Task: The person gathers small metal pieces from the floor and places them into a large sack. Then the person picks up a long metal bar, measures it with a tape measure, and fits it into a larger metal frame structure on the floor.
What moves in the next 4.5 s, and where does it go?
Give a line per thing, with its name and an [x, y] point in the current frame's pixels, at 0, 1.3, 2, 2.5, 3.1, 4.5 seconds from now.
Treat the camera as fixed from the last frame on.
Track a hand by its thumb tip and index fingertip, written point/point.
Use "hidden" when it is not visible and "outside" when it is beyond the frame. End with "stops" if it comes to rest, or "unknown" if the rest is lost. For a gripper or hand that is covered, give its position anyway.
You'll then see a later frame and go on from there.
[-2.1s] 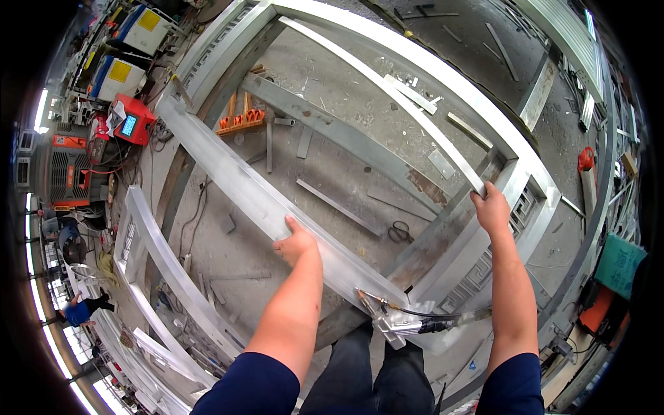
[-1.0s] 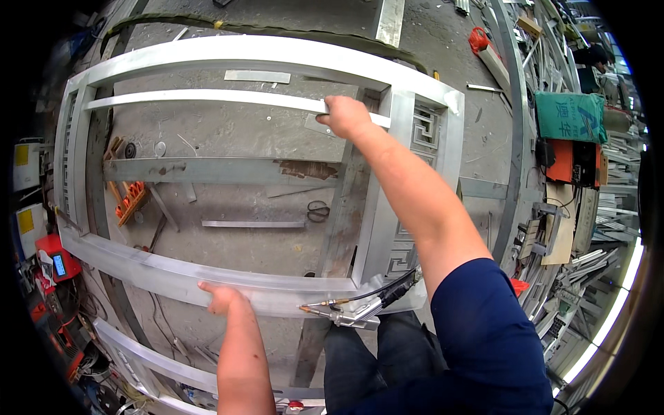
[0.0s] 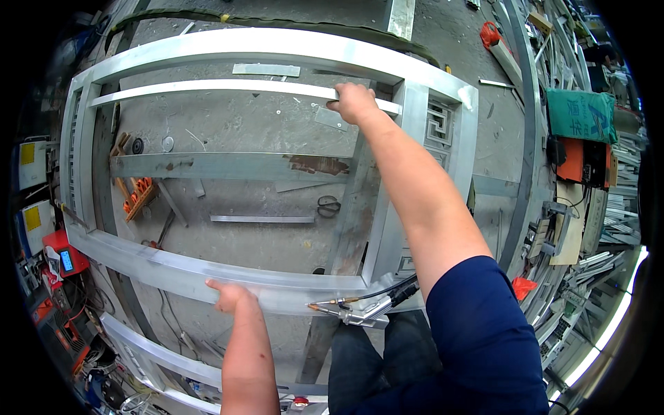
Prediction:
long thin aluminum bar: [242, 85] [239, 91] [228, 86] [233, 87] [238, 84] [267, 139]
right hand: [329, 107]/[338, 99] [331, 112]/[341, 107] [335, 108]/[347, 103] [330, 107]/[340, 100] [332, 106]/[342, 99] [433, 265]/[448, 259]

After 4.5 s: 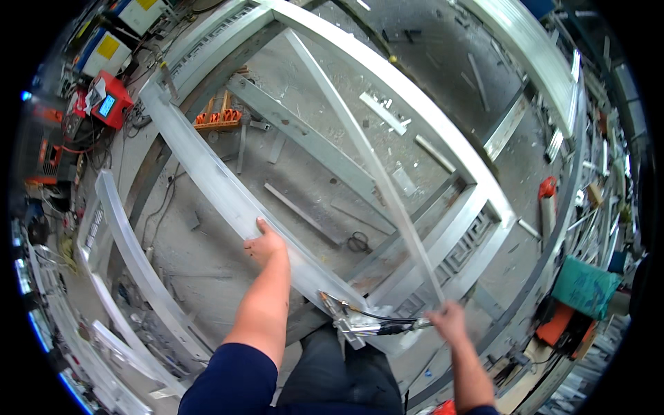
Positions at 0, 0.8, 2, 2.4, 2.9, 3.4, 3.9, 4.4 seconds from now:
long thin aluminum bar: [371, 161] [295, 237] outside outside outside outside [174, 395] [168, 391]
left hand: [258, 221]/[247, 246] [258, 356]/[253, 353] outside outside outside outside outside outside
right hand: [427, 314]/[439, 315] [432, 365]/[441, 357] outside [271, 414]/[252, 399] [233, 378]/[213, 369] outside outside [195, 409]/[196, 407]

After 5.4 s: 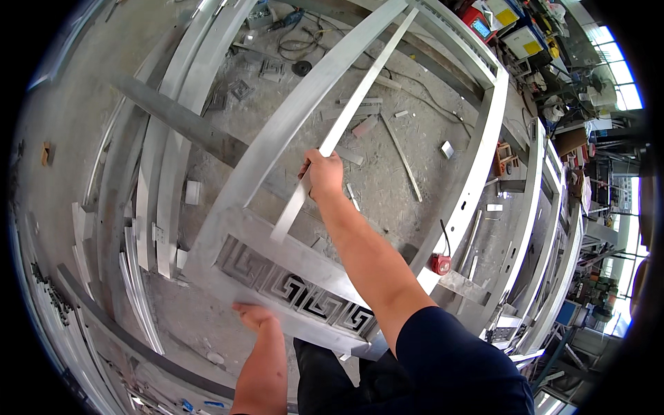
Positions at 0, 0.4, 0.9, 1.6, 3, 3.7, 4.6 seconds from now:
long thin aluminum bar: [349, 110] [352, 116] [331, 121] [328, 132] [441, 182] [433, 195] [422, 206]
right hand: [309, 153]/[315, 155] [311, 155]/[317, 157] [297, 150]/[302, 152] [300, 156]/[306, 160] [402, 233]/[399, 233] [403, 232]/[404, 233] [400, 230]/[399, 236]

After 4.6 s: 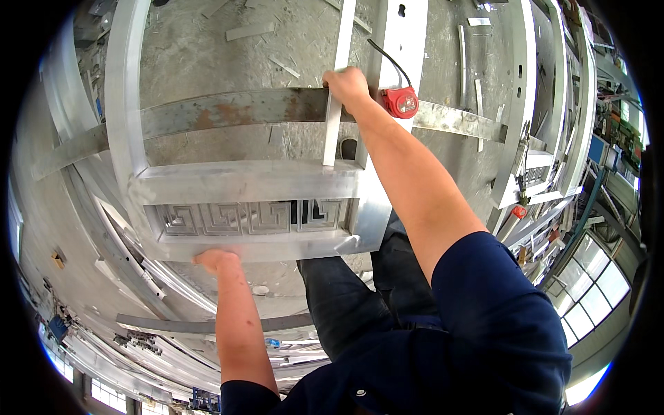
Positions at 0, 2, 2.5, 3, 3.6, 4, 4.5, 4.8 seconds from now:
long thin aluminum bar: [344, 36] outside [458, 44] [494, 120] [496, 213] [496, 195] [504, 173] [532, 165]
left hand: [194, 256]/[209, 245] [209, 242]/[217, 237] [300, 296]/[292, 290] [292, 319]/[281, 310] [323, 324]/[315, 320] [317, 320]/[312, 315] [344, 318]/[333, 316] [353, 306]/[344, 305]
right hand: [328, 79]/[334, 86] [421, 148]/[421, 149] [467, 177]/[463, 171] [485, 204]/[482, 199] [478, 257]/[477, 259] [483, 240]/[482, 241] [492, 227]/[490, 231] [508, 246]/[505, 247]

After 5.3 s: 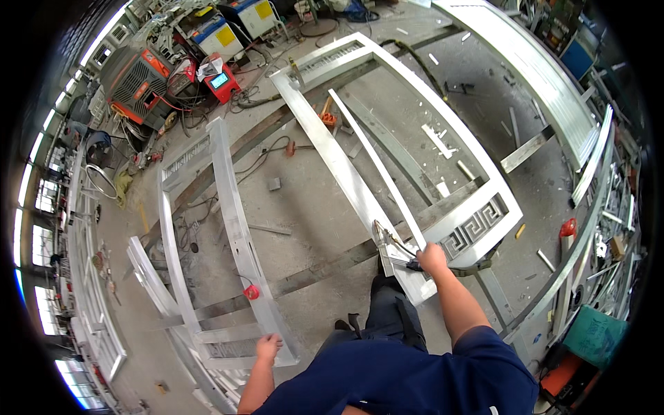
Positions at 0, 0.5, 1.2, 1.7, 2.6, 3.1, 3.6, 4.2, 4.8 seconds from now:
long thin aluminum bar: [382, 169] [360, 151] [359, 152] [359, 150] [362, 160] [360, 162] [359, 163] [359, 158] [376, 139]
left hand: [278, 335]/[279, 336] [291, 345]/[286, 346] [289, 338]/[285, 339] [289, 339]/[285, 341] [280, 323]/[279, 325] [282, 322]/[279, 324] [283, 321]/[280, 323] [288, 318]/[284, 319] [311, 336]/[306, 337]
right hand: [419, 253]/[426, 251] [404, 224]/[409, 223] [400, 218]/[406, 217] [399, 220]/[405, 218] [399, 216]/[399, 215] [395, 217]/[395, 217] [394, 218]/[394, 218] [393, 219]/[397, 217] [416, 228]/[425, 228]

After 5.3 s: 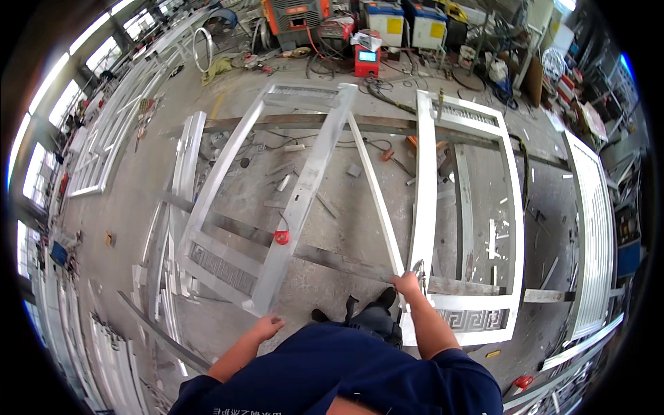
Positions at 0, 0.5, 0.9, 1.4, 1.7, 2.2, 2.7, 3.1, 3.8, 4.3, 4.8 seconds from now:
long thin aluminum bar: [378, 195] [322, 195] [311, 200] [315, 183] [312, 176] [312, 176] [312, 176] hidden hidden hidden hidden
red tape measure: [281, 238] [281, 238] [281, 238] [281, 238] [281, 240] [251, 250] [228, 296] [207, 296] [163, 324] [161, 330] [147, 358]
left hand: [284, 323]/[280, 323] [244, 381]/[247, 383] [270, 397]/[271, 399] [247, 361]/[249, 361] [272, 384]/[275, 390] [278, 383]/[282, 386] outside [284, 409]/[292, 408] [241, 410]/[248, 407] outside outside
right hand: [391, 278]/[398, 285] [315, 263]/[317, 268] [293, 277]/[298, 279] [297, 249]/[306, 249] [290, 249]/[285, 236] [254, 255]/[257, 251] [234, 295]/[237, 294] [213, 296]/[214, 294] [170, 326]/[171, 324] [167, 329]/[169, 328] [151, 354]/[153, 354]

